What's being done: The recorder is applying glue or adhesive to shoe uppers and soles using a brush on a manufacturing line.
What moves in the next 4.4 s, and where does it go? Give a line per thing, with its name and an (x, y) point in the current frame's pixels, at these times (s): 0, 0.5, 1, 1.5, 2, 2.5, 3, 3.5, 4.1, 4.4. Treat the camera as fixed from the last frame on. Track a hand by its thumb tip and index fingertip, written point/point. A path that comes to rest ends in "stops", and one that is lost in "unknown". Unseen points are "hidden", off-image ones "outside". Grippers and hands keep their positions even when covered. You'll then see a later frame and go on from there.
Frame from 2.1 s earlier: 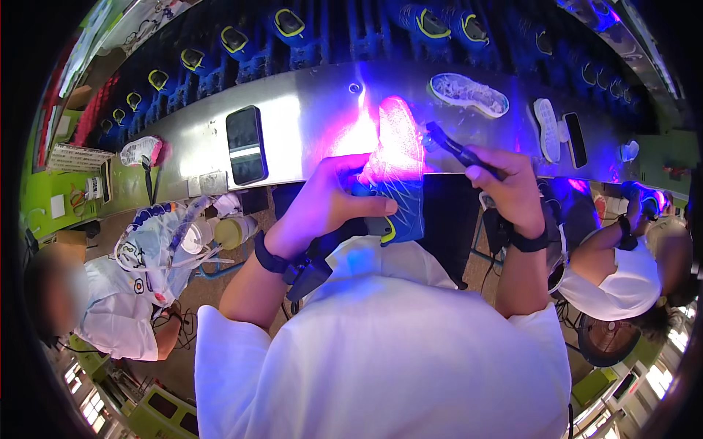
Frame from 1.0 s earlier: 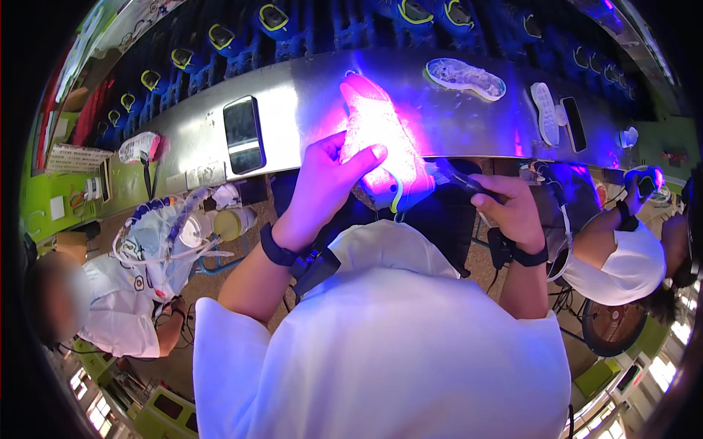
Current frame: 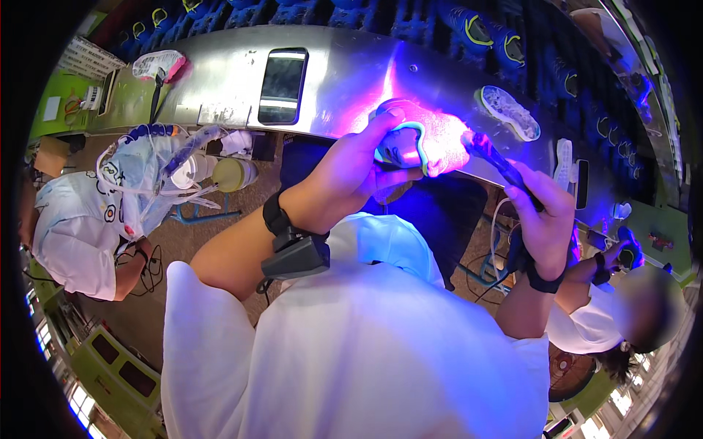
black-handled brush: (497, 162) (499, 148) (498, 183) (526, 178) (512, 186) (515, 175) (540, 177) (529, 159) (520, 160) (526, 170)
blue shoe upper with lime collar: (417, 140) (417, 140) (464, 151) (493, 130) (449, 146) (464, 87) outside outside stops
blue shoe upper with lime collar: (472, 30) (472, 30) (472, 30) (472, 30) (472, 30) (472, 30) (472, 30) (463, 11) (475, 12) (470, 12)
blue shoe upper with lime collar: (511, 48) (511, 48) (511, 48) (511, 48) (511, 48) (511, 48) (511, 48) (511, 48) (511, 48) (526, 41)
left hand: (395, 116)/(407, 119) (389, 123)/(420, 147) (418, 127)/(453, 161) (434, 139)/(467, 94) (406, 153)/(442, 168) (408, 108)/(438, 63) outside (452, 43)/(448, 6) (470, 49)/(477, 6) (477, 53)/(475, 14)
right hand: (509, 190)/(513, 161) (509, 173)/(512, 144) (491, 198)/(498, 174) (522, 203)/(529, 177) (518, 217)/(529, 179) (513, 198)/(518, 178) (530, 192)/(533, 180) (521, 178)/(525, 164) (512, 179)/(518, 165) (518, 189)/(528, 175)

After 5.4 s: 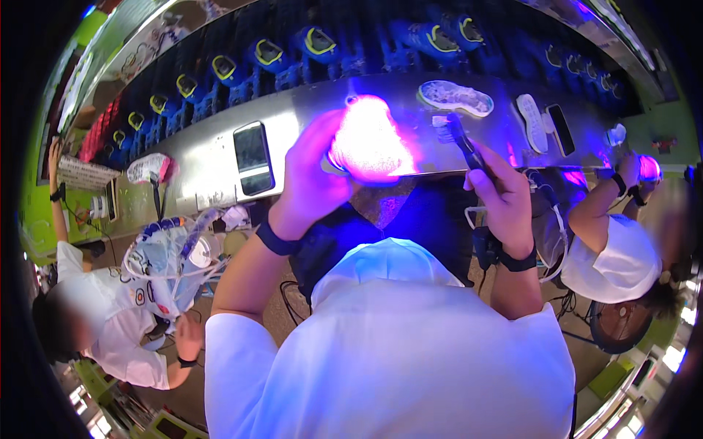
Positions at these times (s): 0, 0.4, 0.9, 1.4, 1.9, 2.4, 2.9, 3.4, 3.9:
black-handled brush: (468, 149) (437, 137) (463, 187) (465, 184) (461, 196) (465, 175) (474, 161) (451, 145) (435, 173)
blue shoe upper with lime collar: (371, 140) (391, 193) (428, 168) (413, 161) (386, 164) (393, 158) (406, 157) (386, 170) (382, 171)
left hand: (375, 168)/(355, 112) (374, 196)/(395, 181) (398, 175)/(421, 161) (383, 174)/(408, 150) (358, 176)/(380, 137) (370, 171)/(377, 138) (401, 201)/(398, 148) (394, 208)/(389, 159) (385, 184)/(383, 179)
right hand: (472, 175)/(469, 140) (448, 160)/(443, 127) (467, 209)/(461, 181) (469, 204)/(458, 178) (459, 214)/(451, 187) (473, 196)/(469, 167) (472, 182)/(468, 154) (459, 168)/(451, 137) (445, 195)/(436, 169)

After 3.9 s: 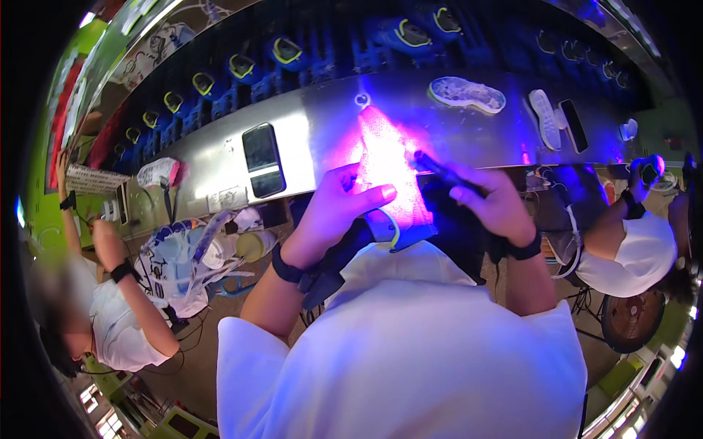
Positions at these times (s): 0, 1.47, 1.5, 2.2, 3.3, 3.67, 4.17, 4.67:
black-handled brush: (446, 175) (467, 171) (467, 170) (468, 151) (465, 159) (500, 137) (502, 137) (496, 135)
blue shoe upper with lime collar: (390, 178) (380, 152) (380, 153) (397, 162) (368, 132) (332, 64) (296, 43) (317, 44)
blue shoe upper with lime collar: (409, 34) (409, 34) (409, 34) (409, 34) (409, 34) (409, 34) (409, 34) (361, 15)
left hand: (395, 189)/(392, 182) (370, 150)/(367, 141) (369, 148)/(369, 140) (371, 157)/(409, 169) (373, 157)/(341, 99) (327, 51)/(318, 63) (332, 31)/(320, 25) (381, 49)/(358, 17)
right hand: (456, 197)/(447, 170) (482, 190)/(469, 160) (483, 188)/(470, 158) (490, 166)/(475, 138) (475, 176)/(470, 150) (500, 162)/(501, 142) (503, 160)/(503, 142) (496, 155)/(496, 137)

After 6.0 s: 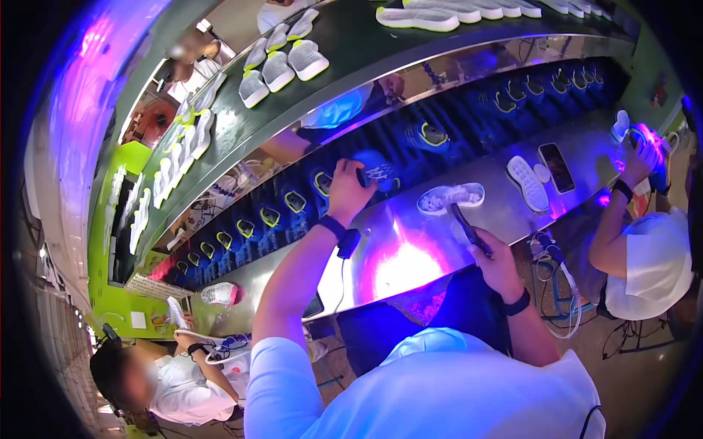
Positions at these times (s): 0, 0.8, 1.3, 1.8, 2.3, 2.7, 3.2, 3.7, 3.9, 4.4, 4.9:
black-handled brush: (469, 229) (481, 228) (459, 228) (447, 251) (467, 286) (470, 271) (467, 267) (467, 281) (471, 279) (480, 259) (452, 248)
blue shoe upper with lime collar: (373, 176) (369, 174) (388, 254) (400, 310) (407, 294) (415, 279) (408, 278) (401, 278) (405, 274) (416, 277) (412, 281)
left hand: (375, 181)/(359, 157) (372, 172)/(359, 160) (395, 276)/(380, 245) (389, 310)/(391, 295) (397, 301)/(408, 290) (405, 289)/(412, 273) (392, 287)/(402, 266) (387, 291)/(389, 264) (391, 291)/(391, 260) (409, 294)/(405, 264) (418, 309)/(410, 270)
right hand: (474, 247)/(475, 230) (484, 247)/(485, 229) (467, 246)/(464, 227) (455, 268)/(449, 246) (473, 299)/(463, 280) (475, 285)/(468, 265) (472, 282)/(466, 265) (469, 294)/(462, 275) (473, 293)/(468, 274) (485, 274)/(480, 255) (460, 261)/(455, 242)

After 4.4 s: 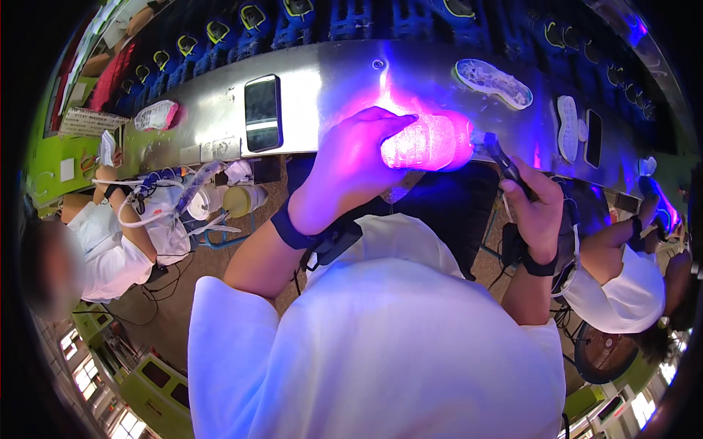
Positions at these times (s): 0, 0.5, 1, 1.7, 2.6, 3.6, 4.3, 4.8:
black-handled brush: (505, 164) (482, 130) (459, 150) (499, 187) (471, 145) (463, 141) (507, 111) (475, 90)
blue shoe upper with lime collar: (423, 143) (417, 147) (403, 147) (425, 143) (391, 145) (350, 36) outside (286, 7)
blue shoe upper with lime collar: (457, 7) (457, 7) (457, 7) (457, 7) (457, 7) (457, 7) (457, 7) outside
left hand: (401, 162)/(414, 118) (410, 190)/(415, 131) (401, 166)/(401, 151) (435, 154)/(426, 136) (361, 134)/(378, 124) (359, 19)/(344, 27) outside (379, 9)/(371, 6)
right hand: (503, 185)/(507, 159) (488, 152)/(488, 126) (466, 177)/(463, 151) (503, 209)/(498, 182) (491, 175)/(486, 141) (473, 170)/(475, 141) (501, 134)/(505, 116) (494, 132)/(503, 113)

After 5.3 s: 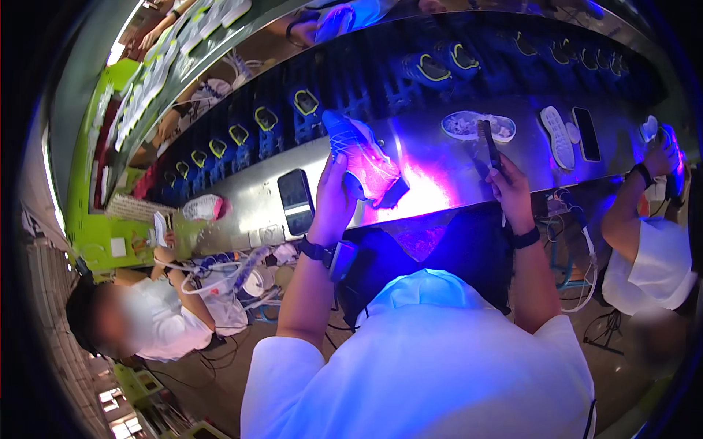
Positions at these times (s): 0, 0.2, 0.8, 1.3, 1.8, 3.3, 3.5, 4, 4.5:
blue shoe upper with lime collar: (365, 157) (368, 158) (342, 91) (323, 93) stops
blue shoe upper with lime collar: (428, 69) (428, 69) (428, 69) (471, 63) (468, 70) (354, 77) (352, 78) (383, 67) (462, 67)
left hand: (340, 153)/(351, 141) (346, 147)/(359, 141) (345, 73)/(334, 78) (408, 83)/(390, 51) (407, 77)/(393, 63) (376, 71)/(363, 74) (372, 71)/(360, 73) (382, 71)/(362, 60) (437, 80)/(417, 48)

